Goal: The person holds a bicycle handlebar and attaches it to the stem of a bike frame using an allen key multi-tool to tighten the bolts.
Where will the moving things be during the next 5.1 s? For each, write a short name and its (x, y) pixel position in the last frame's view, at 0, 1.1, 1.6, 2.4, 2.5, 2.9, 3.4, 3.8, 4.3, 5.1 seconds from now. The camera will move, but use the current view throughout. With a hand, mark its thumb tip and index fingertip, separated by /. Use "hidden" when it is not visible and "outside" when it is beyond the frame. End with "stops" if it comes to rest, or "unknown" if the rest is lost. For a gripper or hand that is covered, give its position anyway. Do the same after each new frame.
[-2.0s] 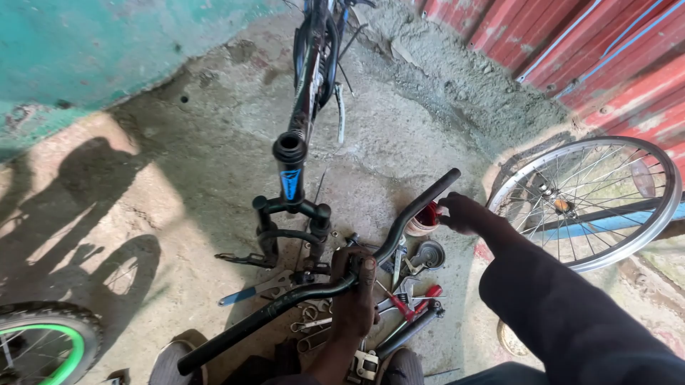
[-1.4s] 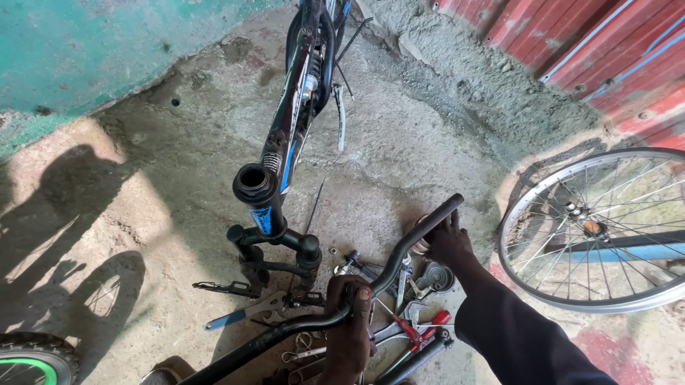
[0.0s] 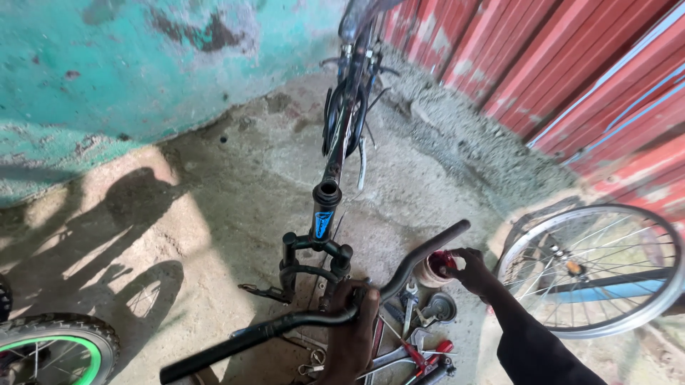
black handlebar with stem: (351, 312) (223, 141) (236, 145) (241, 143) (243, 142) (251, 140) (232, 144) (210, 155) (204, 156) (201, 151)
left hand: (373, 292)/(371, 293) (203, 104)/(245, 131) (218, 112)/(254, 135) (216, 110)/(256, 132) (218, 111)/(261, 130) (228, 111)/(266, 130) (209, 118)/(258, 130) (187, 123)/(245, 152) (185, 126)/(240, 153) (184, 131)/(227, 138)
right hand: (443, 269)/(448, 252) (364, 215)/(364, 185) (342, 222)/(353, 199) (344, 178)/(334, 175) (341, 189)/(299, 186) (368, 196)/(303, 246) (407, 186)/(294, 210) (393, 211)/(287, 207) (421, 220)/(315, 283) (419, 223)/(312, 286)

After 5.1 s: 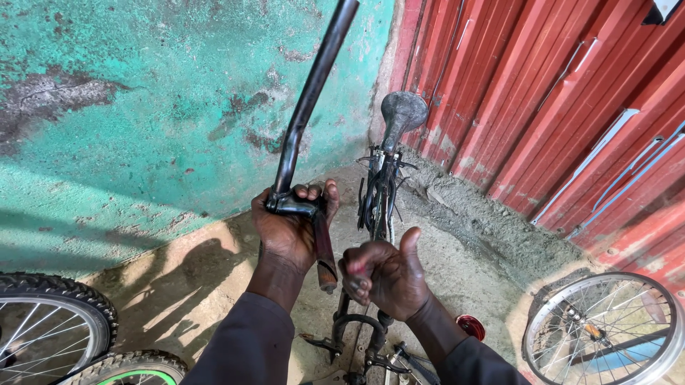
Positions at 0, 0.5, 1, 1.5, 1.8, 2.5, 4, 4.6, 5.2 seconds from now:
black handlebar with stem: (280, 200) (294, 166) (260, 168) (278, 169) (294, 173) (312, 209) (293, 196) (290, 197) (285, 194)
left hand: (271, 189)/(298, 192) (284, 160)/(298, 177) (241, 161)/(262, 162) (213, 156)/(274, 136) (241, 172)/(284, 150) (279, 167)/(332, 184) (243, 166)/(302, 170) (243, 166)/(296, 169) (231, 166)/(290, 167)
right hand: (417, 233)/(354, 272) (471, 208)/(388, 198) (404, 221)/(434, 182) (327, 253)/(356, 223) (320, 266)/(340, 232) (390, 260)/(309, 246) (319, 311)/(321, 268) (335, 292)/(336, 244) (347, 293)/(335, 237)

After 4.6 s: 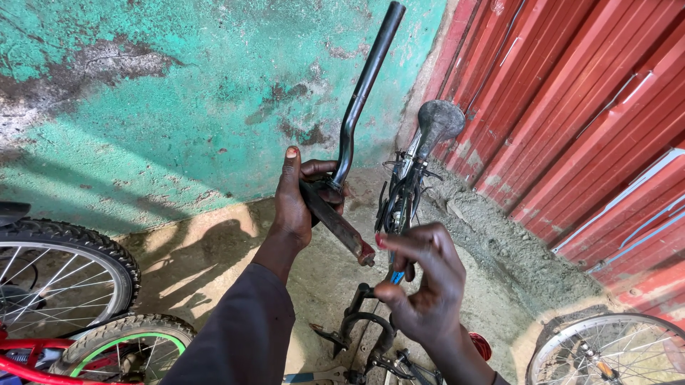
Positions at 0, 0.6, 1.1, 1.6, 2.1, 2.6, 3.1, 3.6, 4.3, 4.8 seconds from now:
left hand: (292, 154)/(340, 164) (280, 152)/(333, 161) (281, 159)/(324, 162) (300, 167)/(318, 157) (304, 167)/(321, 159) (309, 166)/(323, 155) (301, 165)/(321, 157) (297, 170)/(317, 160) (315, 167)/(322, 159) (324, 166)/(322, 151)
right hand: (381, 289)/(382, 242) (398, 292)/(384, 236) (368, 275)/(388, 220) (377, 261)/(400, 204) (425, 235)/(394, 209) (504, 220)/(419, 220) (540, 207)/(449, 195) (366, 256)/(394, 206) (354, 257)/(382, 199) (378, 239)/(426, 191)

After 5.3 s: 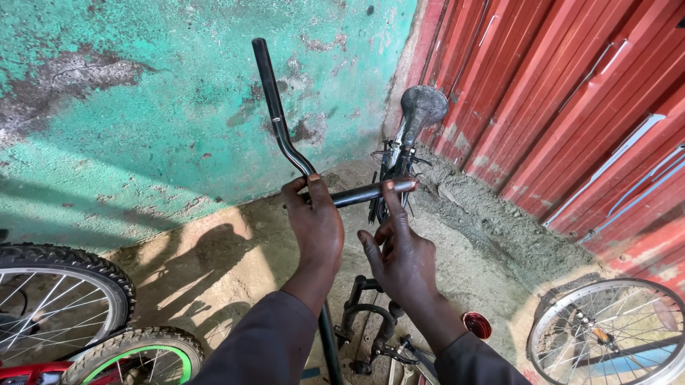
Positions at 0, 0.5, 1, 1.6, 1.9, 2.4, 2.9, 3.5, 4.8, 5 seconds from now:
black handlebar with stem: (316, 190) (320, 195) (323, 197) (321, 194) (304, 180) (308, 182) (303, 183) (284, 176) (271, 182) (280, 185)
left hand: (310, 176)/(305, 180) (315, 179)/(318, 194) (315, 182)/(316, 190) (316, 184)/(314, 182) (311, 175)/(301, 161) (320, 187)/(312, 150) (313, 186)/(305, 148) (293, 174)/(279, 150) (253, 178)/(249, 166) (264, 180)/(262, 167)
right hand: (365, 234)/(392, 187) (373, 220)/(401, 177) (392, 228)/(416, 192) (460, 199)/(396, 188) (495, 208)/(414, 176) (363, 250)/(356, 206) (371, 252)/(363, 197) (356, 231)/(390, 177) (438, 224)/(368, 193) (457, 210)/(365, 181)

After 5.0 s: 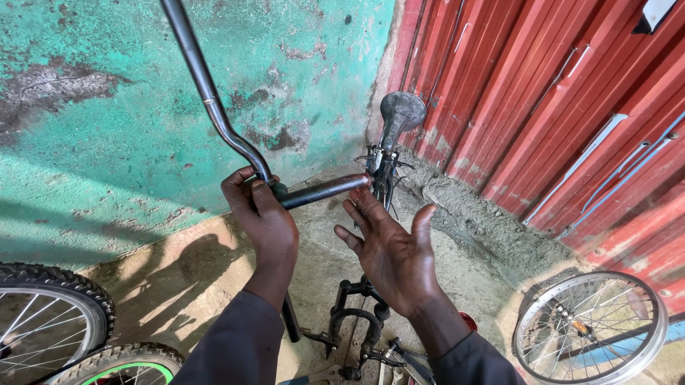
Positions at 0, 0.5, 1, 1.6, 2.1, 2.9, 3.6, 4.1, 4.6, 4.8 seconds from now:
black handlebar with stem: (270, 188) (269, 185) (327, 177) (392, 219) (406, 225) (482, 185) (439, 204) (437, 209) stops
left hand: (253, 184)/(251, 171) (262, 181)/(259, 165) (343, 174)/(344, 150) (385, 221)/(397, 198) (387, 202)/(387, 189) (345, 184)/(352, 188) (399, 182)/(416, 179) (399, 183)/(413, 192) (389, 256)/(386, 233) (391, 257)/(385, 238)
right hand: (442, 206)/(353, 181) (471, 194)/(384, 192) (439, 194)/(434, 173) (414, 232)/(384, 170) (427, 211)/(411, 171) (451, 171)/(483, 138) (424, 195)/(452, 166) (420, 198)/(446, 169) (419, 200)/(443, 170) (416, 200)/(440, 170)

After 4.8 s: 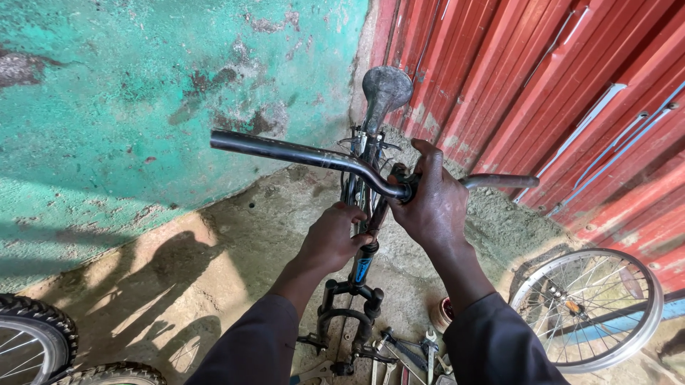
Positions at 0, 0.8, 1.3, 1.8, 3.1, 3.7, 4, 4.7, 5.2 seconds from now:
black handlebar with stem: (413, 190) (396, 199) (400, 199) (382, 208) (365, 238) (382, 234) stops
left hand: (370, 239)/(364, 220) (358, 242)/(358, 229) (335, 282)/(326, 281) (335, 283)/(323, 286) (319, 279)/(323, 280) (321, 281)/(317, 284) (314, 286)/(313, 291) (317, 314)/(312, 311) outside
right hand: (391, 179)/(415, 146) (381, 202)/(392, 158) (386, 214)/(394, 175) (366, 222)/(377, 170) (349, 217)/(375, 188) (387, 213)/(405, 191) (398, 220)/(407, 189) (408, 214)/(412, 186) (406, 291)/(409, 295)

